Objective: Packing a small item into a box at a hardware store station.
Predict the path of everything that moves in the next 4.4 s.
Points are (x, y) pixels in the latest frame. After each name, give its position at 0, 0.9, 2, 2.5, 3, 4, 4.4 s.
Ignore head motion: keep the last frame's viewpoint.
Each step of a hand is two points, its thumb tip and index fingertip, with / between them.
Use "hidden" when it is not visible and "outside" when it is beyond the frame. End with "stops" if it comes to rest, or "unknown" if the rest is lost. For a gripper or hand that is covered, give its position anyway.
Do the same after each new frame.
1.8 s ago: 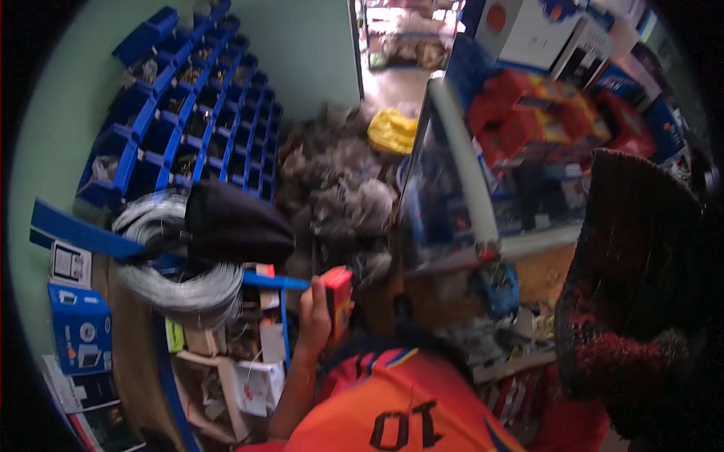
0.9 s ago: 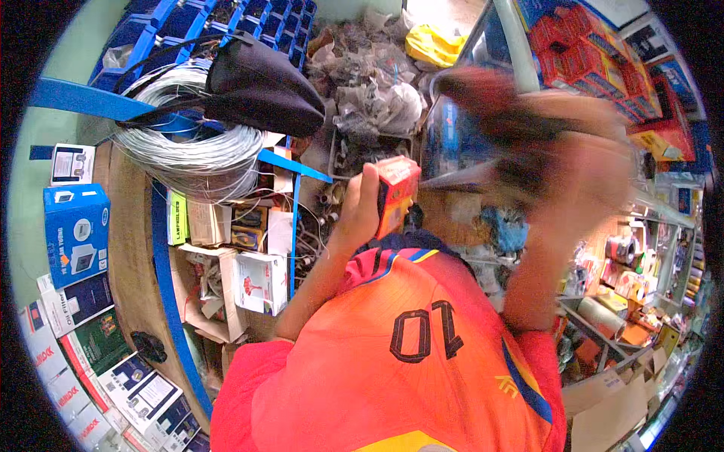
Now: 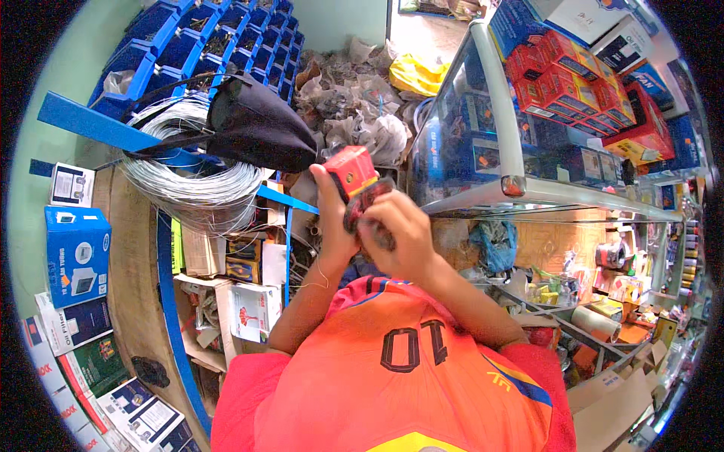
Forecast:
dark patterned cleaning rag: (371, 212) (376, 228) (403, 247) (433, 234) (382, 208) (346, 206) (343, 218)
small red and yellow box: (352, 179) (338, 184) (349, 205) (416, 203) (457, 178) (609, 143) (587, 73)
left hand: (309, 171)/(367, 170) (328, 188)/(353, 172) (314, 164)/(339, 154) (364, 214)/(386, 166) (393, 214)/(391, 195) (333, 205)/(335, 196) (337, 226)/(342, 212)
right hand: (366, 226)/(371, 215) (369, 244)/(375, 219) (388, 255)/(394, 238) (426, 202)/(429, 193) (467, 188)/(475, 176) (627, 143)/(633, 107) (583, 100)/(581, 65)

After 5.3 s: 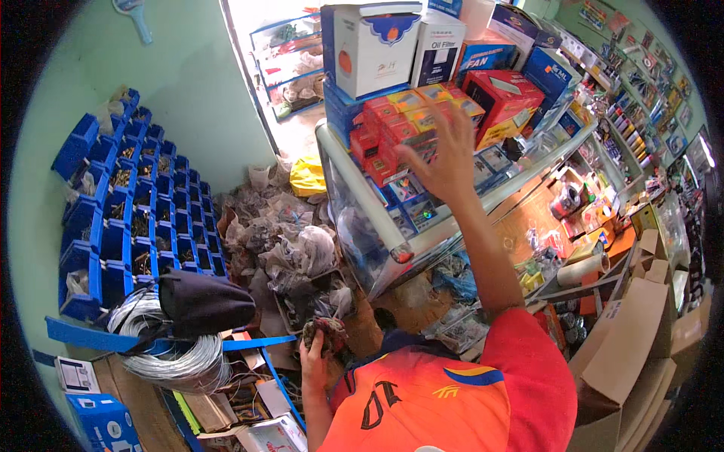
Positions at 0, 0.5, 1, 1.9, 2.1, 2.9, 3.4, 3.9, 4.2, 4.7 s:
dark patterned cleaning rag: (324, 332) (338, 323) (351, 312) (336, 323) (338, 329) (342, 316) (327, 321) (308, 310) (309, 303) (307, 299)
small red and yellow box: (458, 112) (458, 112) (459, 112) (473, 122) (515, 145) (329, 289) (322, 297) (346, 325) (341, 333) (339, 321)
left hand: (320, 333)/(321, 325) (338, 320)/(340, 315) (354, 312)/(350, 307) (329, 321)/(332, 317) (321, 321)/(339, 317) (349, 308)/(334, 308) (327, 319)/(316, 321) (313, 303)/(306, 307) (306, 298)/(298, 300) (293, 307)/(299, 300)
right hand: (409, 142)/(435, 105) (448, 127)/(474, 104) (451, 127)/(476, 109) (465, 132)/(490, 118) (533, 154)/(517, 138) (346, 270)/(316, 296) (332, 282)/(313, 295) (332, 292)/(317, 305) (331, 296)/(315, 315) (336, 290)/(314, 294)

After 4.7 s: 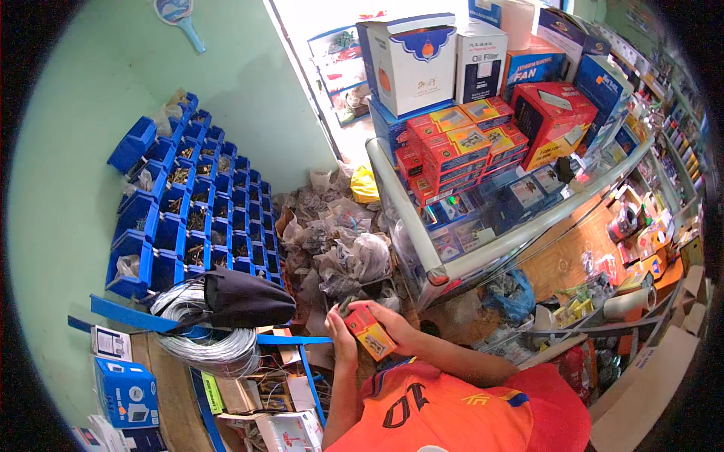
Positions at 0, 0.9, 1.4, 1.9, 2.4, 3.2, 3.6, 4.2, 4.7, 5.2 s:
dark patterned cleaning rag: (345, 307) (335, 330) (328, 318) (319, 321) (330, 337) (336, 354) (355, 325) (369, 327) (374, 315) (376, 313)
small red and yellow box: (370, 332) (335, 326) (337, 332) (324, 312) (345, 315) (332, 316) (342, 333) (352, 301) stops
left hand: (330, 313)/(338, 306) (326, 322)/(340, 312) (309, 323)/(323, 311) (298, 309)/(315, 298) (322, 309)/(341, 306) (316, 302)/(324, 297) (328, 315)/(330, 303) (330, 290)/(342, 281) (343, 298)/(356, 295) (335, 296)/(344, 286)
right hand: (371, 303)/(351, 304) (341, 340)/(335, 309) (314, 325)/(319, 301) (313, 326)/(311, 312) (324, 335)/(326, 327) (329, 355)/(332, 339) (342, 327)/(344, 312) (364, 333)/(360, 315) (367, 320)/(362, 302) (375, 322)/(366, 302)

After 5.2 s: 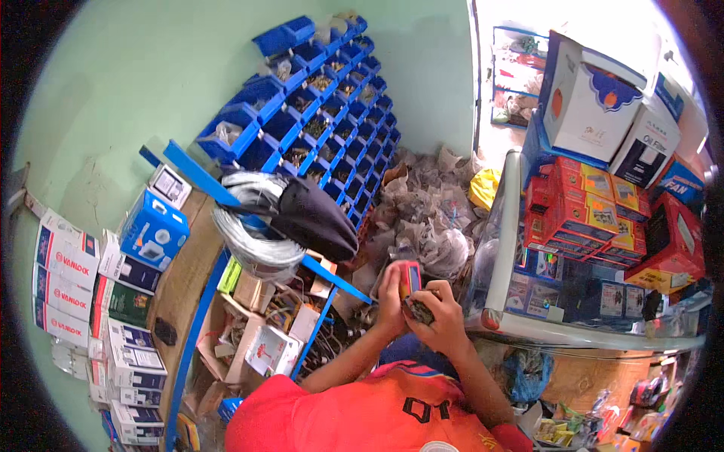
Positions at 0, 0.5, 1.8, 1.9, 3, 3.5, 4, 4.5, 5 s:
dark patterned cleaning rag: (417, 310) (394, 304) (394, 312) (395, 311) (378, 310) (360, 309) (383, 317) (379, 317) (375, 323)
small red and yellow box: (409, 282) (389, 281) (367, 318) (368, 320) (380, 339) (387, 349) (388, 348) (389, 335) (388, 336)
left hand: (395, 269)/(409, 266) (377, 274)/(391, 268) (352, 295)/(380, 299) (356, 297)/(383, 302) (366, 309)/(377, 314) (340, 286)/(345, 287) (380, 304)/(391, 306) (371, 310)/(373, 304) (376, 320)/(374, 314)
right hand: (411, 316)/(417, 294) (389, 304)/(398, 288) (392, 310)/(395, 303) (391, 311)/(394, 304) (368, 333)/(390, 313) (383, 336)/(385, 332) (385, 337)/(390, 326) (398, 319)/(392, 307) (395, 318)/(389, 304)

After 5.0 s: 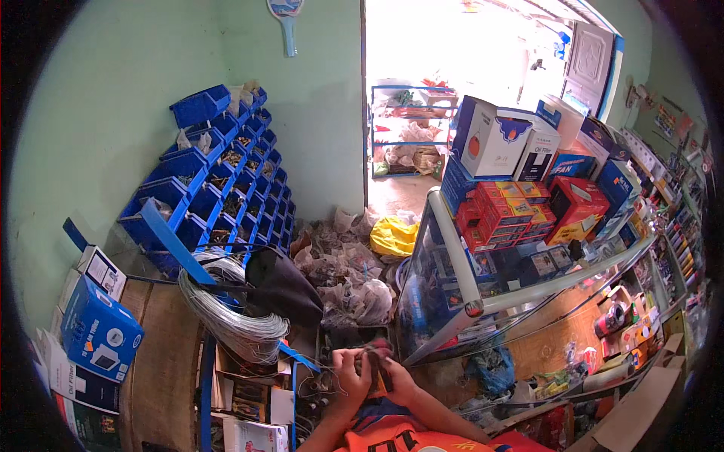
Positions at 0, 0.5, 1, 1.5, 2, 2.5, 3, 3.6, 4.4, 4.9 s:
dark patterned cleaning rag: (374, 364) (376, 363) (330, 351) (350, 366) (370, 380) (360, 365) (359, 366) (371, 356) (400, 375) (360, 359)
small red and yellow box: (382, 375) (364, 358) (370, 379) (363, 372) (342, 367) (349, 346) (342, 346) (361, 368) (415, 343) (406, 343)
left hand: (374, 360)/(370, 357) (376, 376)/(370, 373) (334, 355)/(324, 348) (345, 368)/(355, 361) (322, 365)/(340, 357) (332, 348)/(355, 344) (323, 341)/(342, 351) (340, 347)/(359, 363) (371, 356)/(390, 351) (355, 360)/(361, 352)
right hand: (382, 356)/(369, 348) (379, 354)/(363, 352) (371, 366)/(357, 369) (360, 363)/(347, 356) (369, 389)/(362, 362) (351, 367)/(352, 346) (357, 369)/(354, 346) (368, 364)/(370, 350) (414, 351)/(407, 346) (406, 349)/(405, 343)

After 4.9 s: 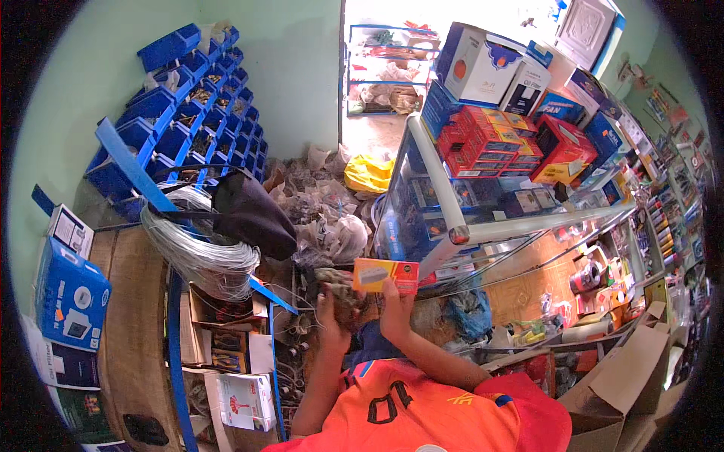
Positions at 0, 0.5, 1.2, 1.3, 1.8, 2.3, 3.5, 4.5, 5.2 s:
dark patterned cleaning rag: (338, 294) (389, 320) (348, 279) (343, 279) (335, 291) (327, 292) (328, 298) (344, 300) (387, 288)
small red and yellow box: (386, 276) (455, 272) (540, 143) (527, 139) stops
small red and yellow box: (519, 122) (519, 122) (519, 122) (519, 122) (519, 122) (515, 123) (525, 165) (353, 266) (387, 250)
left hand: (333, 295)/(338, 286) (382, 326)/(381, 310) (340, 282)/(335, 265) (336, 284)/(333, 268) (326, 295)/(325, 280) (317, 302)/(311, 286) (321, 304)/(318, 291) (347, 294)/(339, 282) (386, 285)/(380, 271)
right hand: (386, 281)/(385, 274) (449, 274)/(456, 258) (539, 155)/(544, 130) (531, 153)/(528, 128) (525, 142)/(529, 125) (507, 119)/(522, 113) (544, 171)/(534, 149) (368, 255)/(339, 266) (400, 236)/(371, 244)

